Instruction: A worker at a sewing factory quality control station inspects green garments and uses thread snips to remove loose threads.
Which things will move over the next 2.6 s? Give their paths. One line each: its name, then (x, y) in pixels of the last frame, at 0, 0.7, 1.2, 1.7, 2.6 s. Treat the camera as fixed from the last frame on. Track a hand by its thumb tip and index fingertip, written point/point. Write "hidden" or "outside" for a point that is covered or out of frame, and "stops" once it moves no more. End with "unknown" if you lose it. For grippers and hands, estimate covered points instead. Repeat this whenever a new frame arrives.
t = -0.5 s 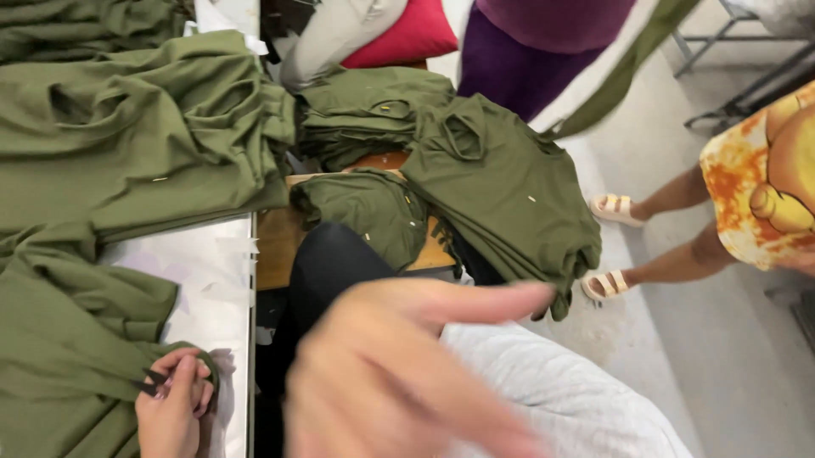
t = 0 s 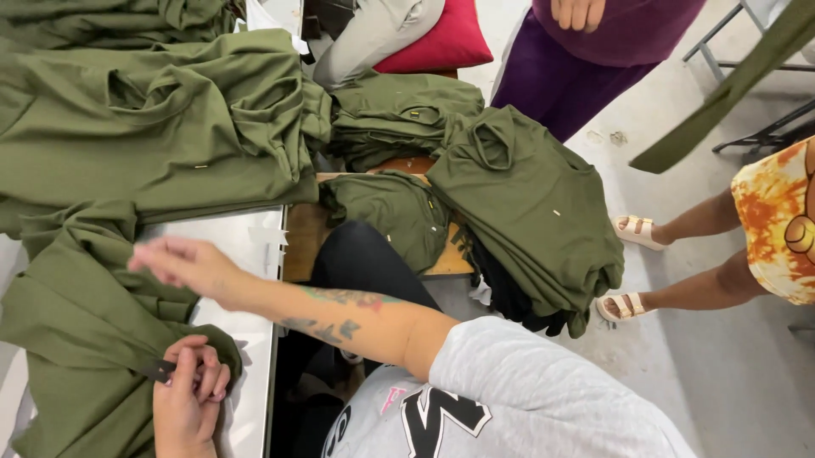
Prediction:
left hand: (186, 350)/(203, 341) (192, 357)/(205, 349) (202, 354)/(216, 348) (211, 351)/(225, 348) (183, 363)/(210, 340)
right hand: (138, 250)/(130, 268) (152, 325)/(148, 327) (156, 327)/(153, 329) (199, 320)/(166, 316) (545, 54)/(547, 53)

